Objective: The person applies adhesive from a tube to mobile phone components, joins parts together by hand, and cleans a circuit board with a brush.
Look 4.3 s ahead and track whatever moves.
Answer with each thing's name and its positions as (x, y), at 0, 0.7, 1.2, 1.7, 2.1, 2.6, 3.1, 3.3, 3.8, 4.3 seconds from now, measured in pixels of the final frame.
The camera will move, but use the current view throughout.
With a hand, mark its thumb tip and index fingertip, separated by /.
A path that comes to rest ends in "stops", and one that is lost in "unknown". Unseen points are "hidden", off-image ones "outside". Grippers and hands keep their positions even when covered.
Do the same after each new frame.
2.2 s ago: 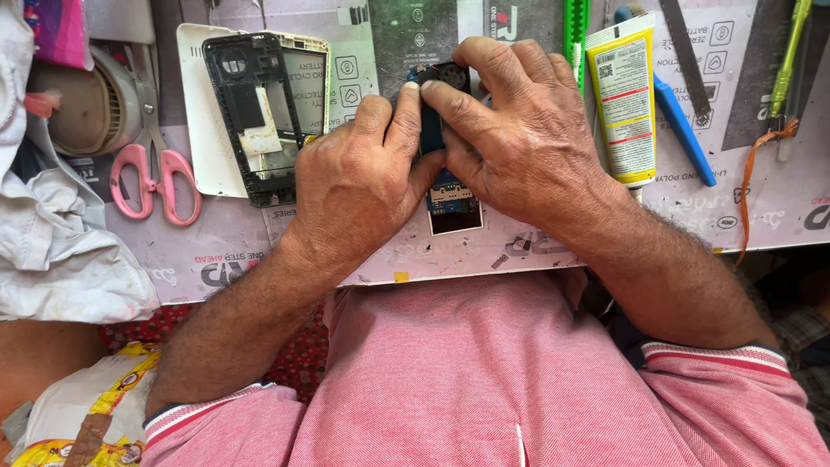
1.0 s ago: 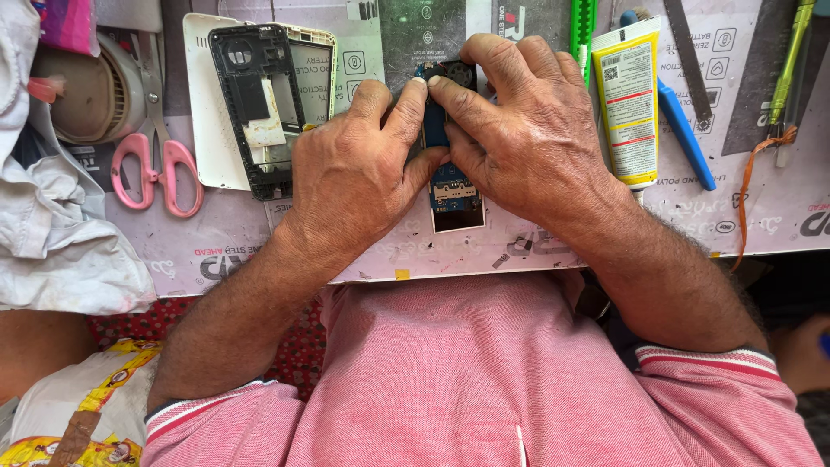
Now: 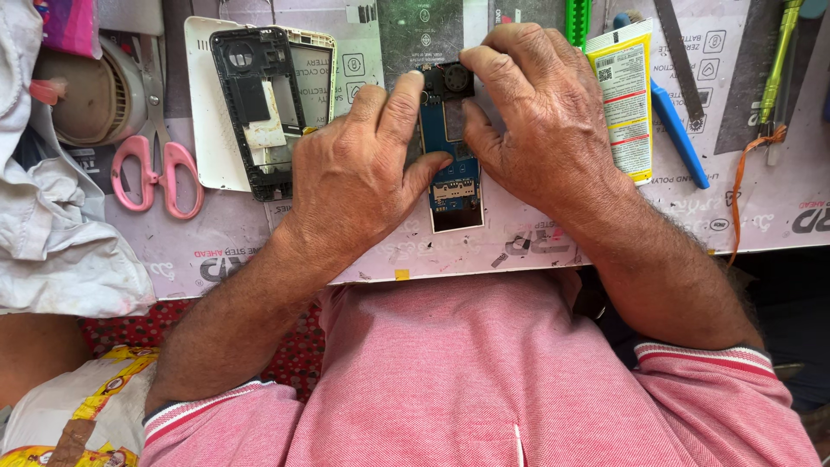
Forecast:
blue phone circuit board: (444, 145) (450, 145) (448, 142) (443, 161) (446, 165) (457, 172) (472, 126) (472, 123) (465, 124) (459, 125)
left hand: (448, 169)/(412, 75) (436, 220)/(415, 149) (406, 206)/(408, 182) (421, 210)/(428, 183) (430, 211)/(434, 197) (369, 122)/(391, 95) (430, 36)/(445, 31) (425, 28)/(441, 27) (404, 40)/(432, 42) (408, 48)/(428, 39)
right hand: (479, 109)/(475, 65) (487, 64)/(505, 44) (432, 187)/(472, 119) (456, 190)/(478, 140) (454, 195)/(479, 139) (479, 191)/(484, 148) (473, 162)/(494, 113) (478, 162)/(492, 112) (482, 166)/(494, 121) (478, 166)/(492, 122)

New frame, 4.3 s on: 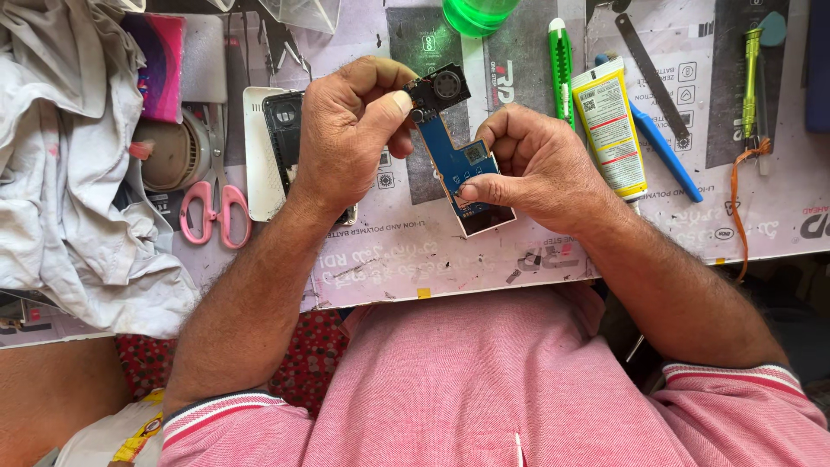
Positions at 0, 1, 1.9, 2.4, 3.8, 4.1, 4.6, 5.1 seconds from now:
left hand: (402, 99)/(418, 91) (412, 98)/(418, 87) (418, 101)/(411, 87) (415, 101)/(410, 88) (413, 112)/(414, 75) (406, 110)/(415, 74) (392, 119)/(416, 77) (387, 123)/(417, 77)

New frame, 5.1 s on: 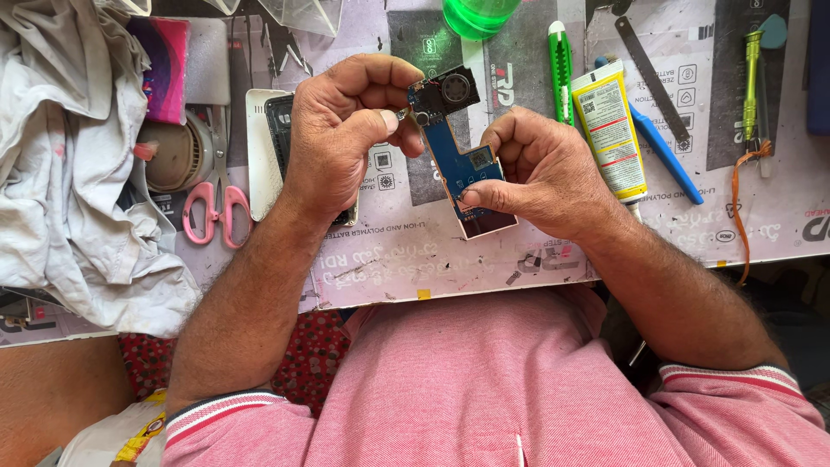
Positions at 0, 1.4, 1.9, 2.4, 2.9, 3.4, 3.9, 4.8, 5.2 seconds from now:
left hand: (386, 124)/(416, 78) (390, 123)/(415, 81) (396, 124)/(414, 81) (399, 129)/(414, 83) (399, 130)/(412, 86) (399, 127)/(412, 86) (385, 138)/(409, 92) (410, 112)/(413, 85) (402, 119)/(412, 85)

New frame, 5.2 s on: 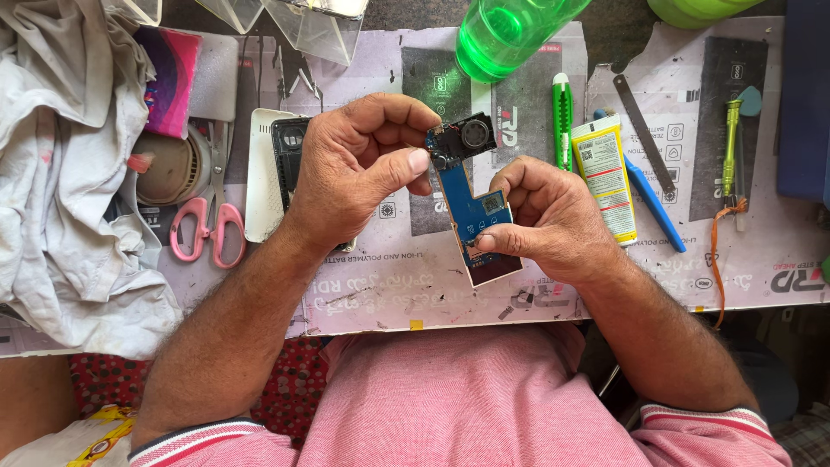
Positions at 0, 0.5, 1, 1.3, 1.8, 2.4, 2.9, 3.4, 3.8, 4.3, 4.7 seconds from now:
left hand: (419, 156)/(431, 122) (428, 154)/(433, 124) (425, 155)/(427, 129) (422, 158)/(427, 131) (411, 153)/(426, 130) (425, 155)/(428, 131) (438, 158)/(431, 134) (424, 156)/(430, 133) (391, 139)/(428, 131) (411, 157)/(430, 127) (423, 154)/(431, 129)

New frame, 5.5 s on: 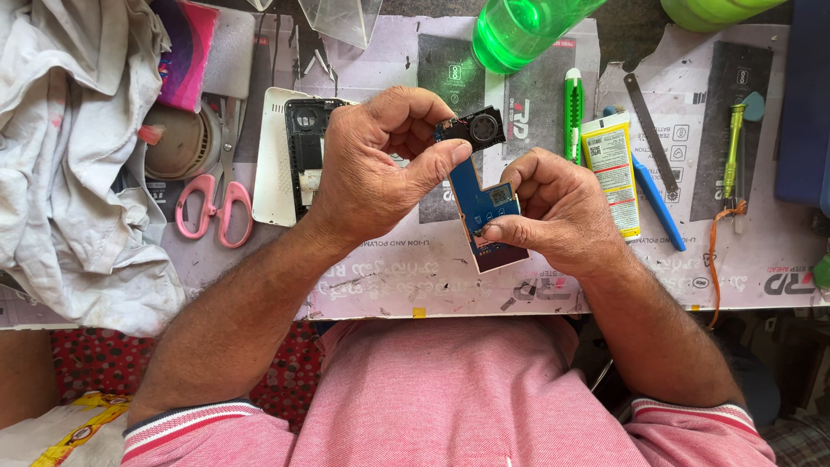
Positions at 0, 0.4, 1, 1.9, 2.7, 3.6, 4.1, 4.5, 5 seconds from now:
left hand: (463, 149)/(452, 125) (459, 144)/(451, 126) (449, 143)/(453, 124) (445, 141)/(456, 116) (456, 146)/(458, 116) (432, 148)/(461, 119) (444, 141)/(459, 121) stops

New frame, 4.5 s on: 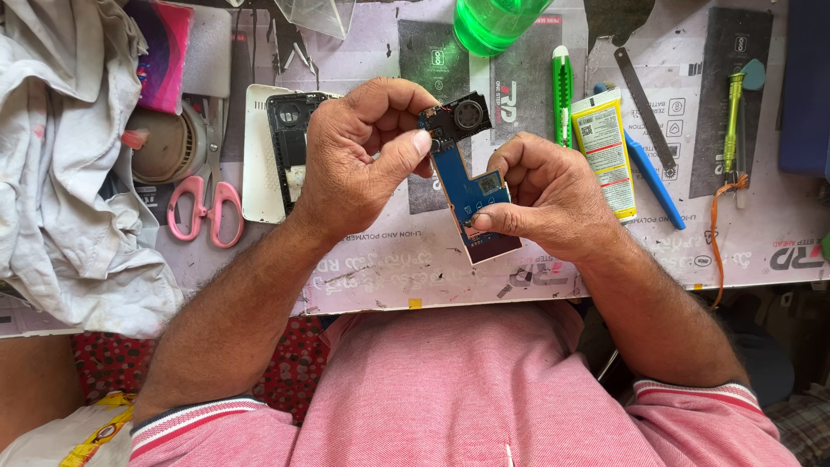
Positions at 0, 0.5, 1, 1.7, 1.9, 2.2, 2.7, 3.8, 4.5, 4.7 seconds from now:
left hand: (420, 136)/(437, 112) (423, 133)/(434, 112) (434, 127)/(432, 110) (428, 125)/(427, 89) (427, 127)/(422, 88) (420, 125)/(425, 90) (429, 125)/(424, 83) (414, 131)/(418, 91) (427, 130)/(421, 83) (429, 126)/(421, 83)

